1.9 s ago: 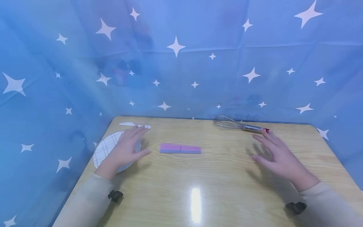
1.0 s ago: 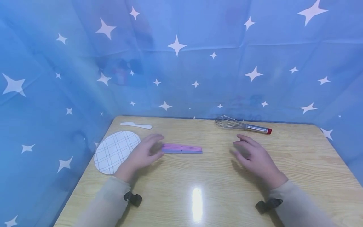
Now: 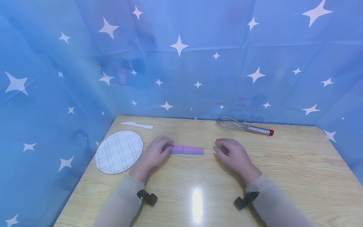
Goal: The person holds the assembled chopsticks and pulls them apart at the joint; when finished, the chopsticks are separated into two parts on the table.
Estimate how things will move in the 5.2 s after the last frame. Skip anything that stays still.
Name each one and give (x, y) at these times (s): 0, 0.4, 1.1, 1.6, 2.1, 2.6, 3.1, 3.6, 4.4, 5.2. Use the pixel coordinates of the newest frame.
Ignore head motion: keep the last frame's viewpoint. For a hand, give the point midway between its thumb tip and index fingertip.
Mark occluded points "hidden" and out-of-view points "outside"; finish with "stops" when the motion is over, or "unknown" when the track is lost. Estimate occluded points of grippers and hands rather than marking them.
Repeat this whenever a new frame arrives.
pink chopstick handle half: (175, 146) (175, 146) (175, 146) (176, 145) (176, 145) (175, 145) (175, 143) (176, 143) (186, 151) (200, 157)
pink chopstick tip half: (193, 148) (193, 148) (193, 148) (192, 147) (193, 147) (193, 148) (194, 144) (196, 143) (210, 152) (226, 159)
left hand: (177, 145) (179, 146) (181, 146) (181, 145) (181, 146) (181, 146) (180, 144) (181, 144) (190, 151) (201, 158)
right hand: (220, 147) (214, 147) (202, 149) (202, 148) (202, 149) (202, 150) (204, 146) (208, 145) (222, 154) (238, 161)

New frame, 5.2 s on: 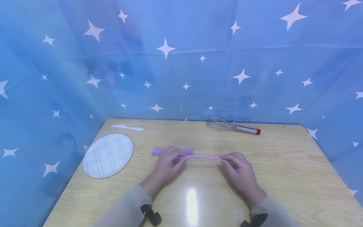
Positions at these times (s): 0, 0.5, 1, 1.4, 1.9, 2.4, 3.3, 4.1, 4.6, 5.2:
pink chopstick handle half: (188, 157) (191, 157) (201, 156) (204, 152) (207, 147) (210, 145) stops
pink chopstick tip half: (214, 158) (230, 158) (244, 155) (245, 152) (243, 150) (240, 147) (239, 147) stops
left hand: (191, 158) (194, 158) (205, 156) (207, 152) (211, 147) (214, 145) (212, 144) (210, 143) (204, 142) (184, 142)
right hand: (226, 160) (241, 160) (255, 157) (254, 154) (253, 151) (250, 148) (250, 148) (243, 145) (226, 145) (202, 146)

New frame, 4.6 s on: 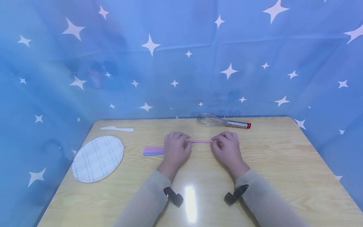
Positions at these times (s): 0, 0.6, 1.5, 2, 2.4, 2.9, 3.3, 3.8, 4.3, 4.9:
pink chopstick handle half: (154, 148) hidden hidden (161, 148) (161, 148) (162, 148) (162, 149) (162, 149) (162, 149) (161, 146)
left hand: (195, 140) (175, 140) (167, 145) stops
right hand: (217, 141) (193, 143) (177, 148) (176, 148) (177, 148) (176, 148) (176, 150) (176, 151) (176, 152) (178, 147)

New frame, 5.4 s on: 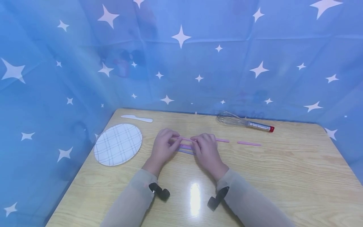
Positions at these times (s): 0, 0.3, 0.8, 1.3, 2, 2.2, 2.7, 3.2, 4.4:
pink chopstick handle half: (177, 139) (178, 139) (185, 142) (196, 145) (210, 151) (212, 153) (215, 153) (223, 153) (224, 150)
pink chopstick tip half: (192, 140) (194, 141) (202, 144) (213, 147) (229, 153) (231, 155) (235, 156) (243, 156) (245, 155)
left hand: (185, 138) (185, 138) (193, 142) (202, 146) (218, 152) (220, 153) (224, 154) (232, 154) (232, 151)
right hand: (196, 140) (198, 141) (206, 144) (217, 148) (232, 154) (236, 156) (240, 158) (248, 158) (249, 156)

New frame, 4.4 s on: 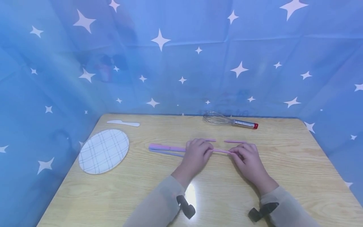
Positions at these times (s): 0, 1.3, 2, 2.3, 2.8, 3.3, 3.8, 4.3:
pink chopstick tip half: (230, 153) (235, 147) (235, 145) stops
left hand: (218, 150) (216, 149) (214, 144) stops
right hand: (234, 154) (239, 147) (240, 146) (239, 146) (240, 146) (241, 145) stops

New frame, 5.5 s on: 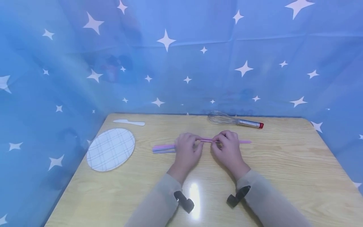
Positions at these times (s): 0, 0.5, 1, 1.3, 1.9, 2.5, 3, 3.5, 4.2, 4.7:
left hand: (207, 141) (184, 143) (174, 146) (174, 146) (176, 145) (178, 147) (178, 148) (178, 148) (178, 145) (181, 147)
right hand: (218, 143) (197, 145) (183, 145) (184, 144) (184, 146) (183, 146) (184, 147) (183, 147) (184, 146) (190, 147)

